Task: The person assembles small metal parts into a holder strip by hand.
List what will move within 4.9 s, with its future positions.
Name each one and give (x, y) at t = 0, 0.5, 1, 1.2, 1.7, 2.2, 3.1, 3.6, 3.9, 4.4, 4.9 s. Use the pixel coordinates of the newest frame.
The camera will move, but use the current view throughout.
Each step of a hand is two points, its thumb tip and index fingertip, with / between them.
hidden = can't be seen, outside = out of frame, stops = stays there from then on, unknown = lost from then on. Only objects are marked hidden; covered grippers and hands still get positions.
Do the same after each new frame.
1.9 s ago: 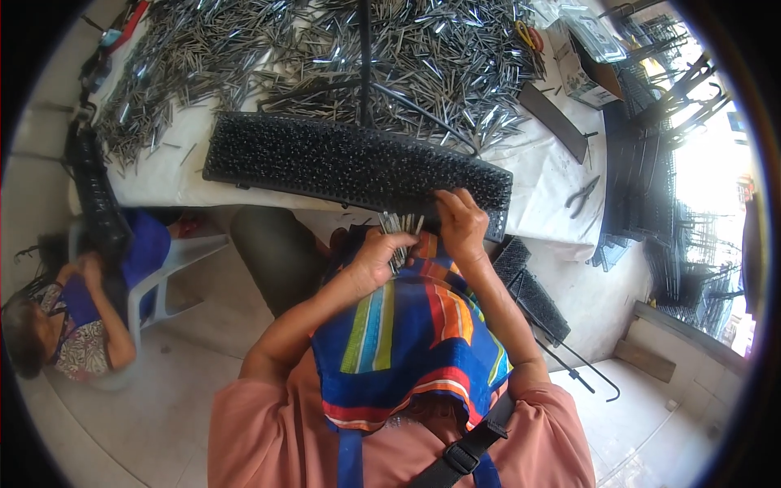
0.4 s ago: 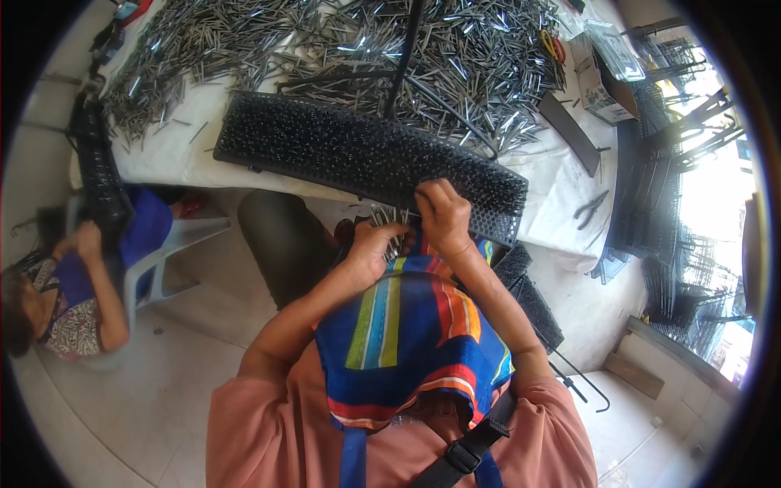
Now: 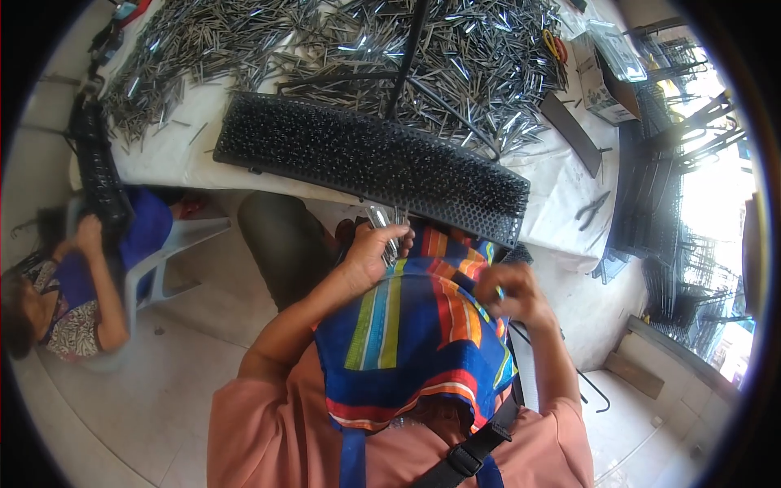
bundle of small metal strips: (387, 228) (389, 232) (386, 229) (386, 231) (378, 226) (402, 236) (398, 231) (397, 229) stops
left hand: (402, 229)/(404, 225) (406, 233)/(409, 230) (402, 228)/(404, 227) (402, 230)/(405, 228) (396, 235)/(398, 232) (415, 245)/(418, 241) (415, 237)/(417, 231) (415, 234)/(414, 226) (415, 232)/(414, 226) (414, 226)/(417, 221) (412, 226)/(413, 222)
right hand: (487, 308)/(489, 298) (519, 417)/(511, 393) (481, 363)/(473, 343) (514, 372)/(498, 353) (456, 349)/(425, 313) (466, 277)/(443, 260) (430, 216)/(434, 213) (436, 196)/(438, 192) (426, 198)/(429, 192) (431, 212)/(433, 210) (442, 209)/(444, 208)

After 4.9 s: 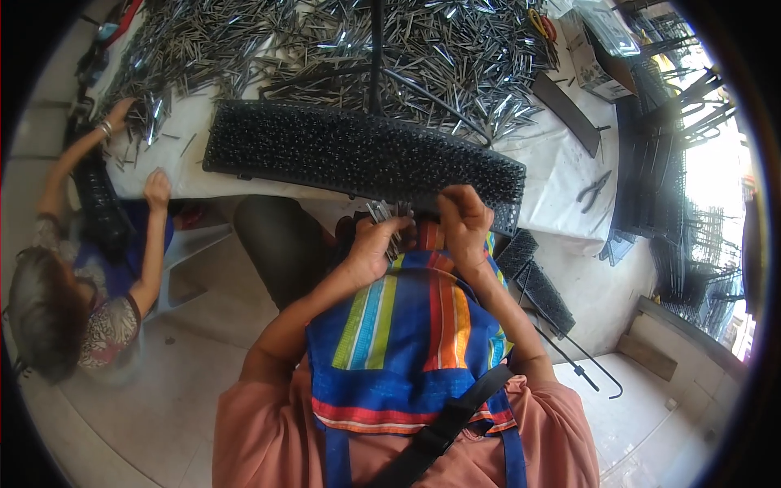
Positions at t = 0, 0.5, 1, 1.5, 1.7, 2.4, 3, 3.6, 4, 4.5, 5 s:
bundle of small metal strips: (389, 221) (394, 222) (396, 220) (397, 221) (397, 221) (400, 221) (401, 223) (403, 225) (400, 226) (400, 227) (372, 224)
left hand: (408, 221)/(409, 216) (411, 222)/(412, 215) (412, 220)/(415, 214) (418, 223)/(420, 215) (417, 221)/(419, 215) (419, 221)/(422, 215) (420, 223)/(421, 216) (422, 227)/(424, 217) (417, 227)/(420, 221) (418, 228)/(421, 220) (385, 220)/(385, 216)
right hand: (437, 202)/(439, 200) (422, 200)/(425, 192) (443, 195)/(446, 193) (433, 208)/(437, 197) (435, 212)/(437, 205) (442, 206)/(437, 190) (434, 203)/(436, 188) (433, 220)/(436, 208) (457, 199)/(460, 195) (427, 219)/(429, 208) (393, 182)/(393, 176)

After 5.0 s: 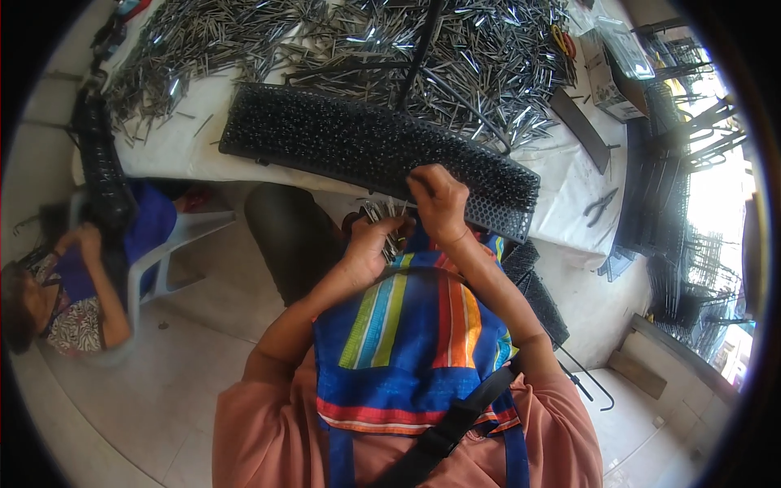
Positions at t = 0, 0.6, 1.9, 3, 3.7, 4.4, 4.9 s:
bundle of small metal strips: (387, 221) (384, 219) (385, 218) (394, 220) (395, 221) (398, 223) (403, 233)
left hand: (401, 217)/(401, 214) (399, 212)/(400, 208) (400, 212)/(403, 207) (408, 216)/(410, 209) (408, 216)/(411, 208) (412, 222)/(414, 212) (416, 243)/(420, 236)
right hand: (414, 180)/(415, 174) (415, 199)/(418, 194) (424, 189)/(429, 185) (418, 190)/(414, 183) (423, 195)/(417, 179) (442, 186)/(442, 181) (434, 198)/(433, 198)

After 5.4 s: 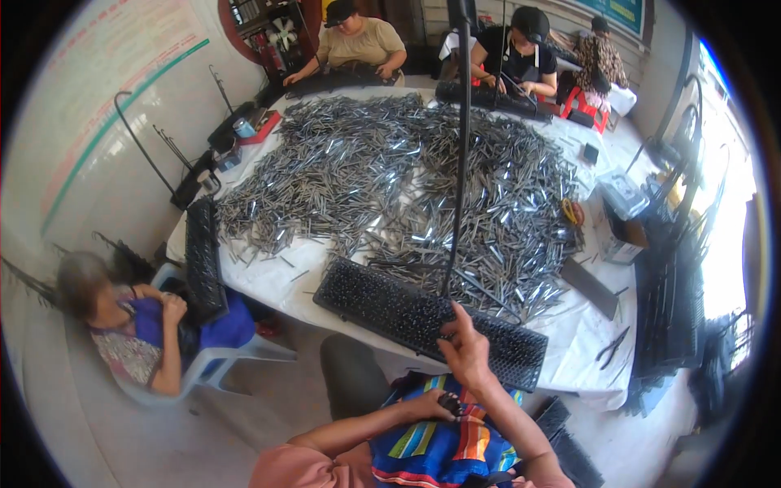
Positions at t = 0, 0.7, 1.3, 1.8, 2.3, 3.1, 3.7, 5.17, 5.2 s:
bundle of small metal strips: (450, 404) (431, 379) (438, 390) (487, 393) (489, 383) (492, 385) (492, 385) (473, 385) (472, 385)
left hand: (451, 421)/(457, 413) (441, 378)/(444, 378) (447, 396)/(449, 393) (495, 402)/(497, 399) (506, 389)/(506, 384) (504, 390)/(507, 385) (504, 389)/(505, 386) (487, 385)/(489, 382) (487, 386)/(488, 383)
right hand: (445, 345)/(456, 308) (423, 348)/(431, 298) (474, 377)/(473, 363) (505, 396)/(503, 395) (523, 384)/(522, 385) (540, 370)/(542, 370) (537, 373)/(539, 370) (509, 359)/(511, 360) (508, 358)/(510, 358)

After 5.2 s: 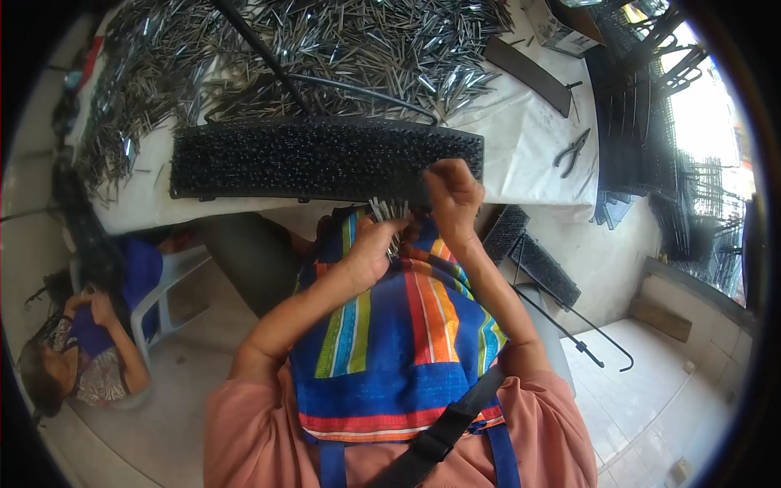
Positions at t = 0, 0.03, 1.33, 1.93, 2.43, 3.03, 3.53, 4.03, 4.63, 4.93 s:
right hand: (430, 175)/(433, 175) (427, 174)/(431, 174) (417, 198)/(420, 196) (417, 192)/(417, 183) (418, 205)/(417, 202) (422, 211)/(420, 207) (423, 212)/(424, 214) (437, 175)/(441, 171) (429, 181)/(428, 174) (428, 194)/(430, 189)

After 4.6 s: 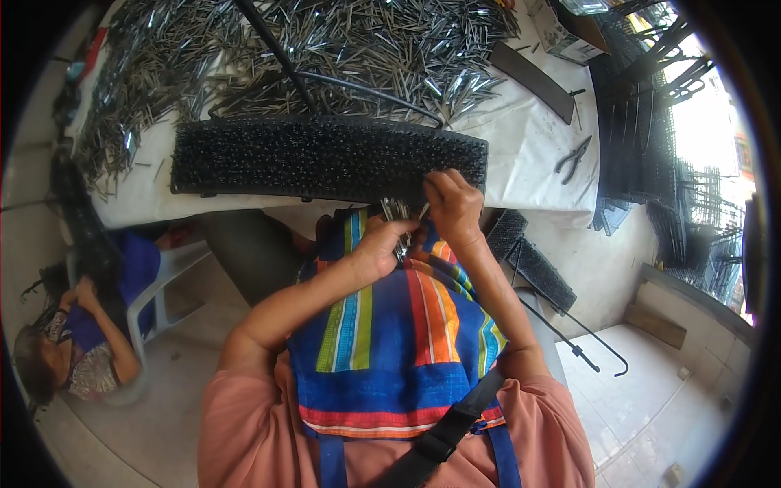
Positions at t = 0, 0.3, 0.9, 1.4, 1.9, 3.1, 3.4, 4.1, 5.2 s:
bundle of small metal strips: (399, 220) (400, 218) (401, 218) (399, 220) (402, 216) (389, 216) stops
left hand: (418, 221)/(419, 215) (419, 220)/(421, 214) (421, 220)/(422, 210) (416, 224)/(419, 218) (421, 222)/(424, 216) (406, 219)/(410, 215) stops
right hand: (433, 183)/(432, 176) (431, 197)/(433, 192) (438, 199)/(437, 194) (442, 180)/(442, 176) (433, 209)/(434, 207) (425, 182)/(427, 178) (411, 191)/(407, 179) (413, 194)/(401, 174) (428, 185)/(431, 182)

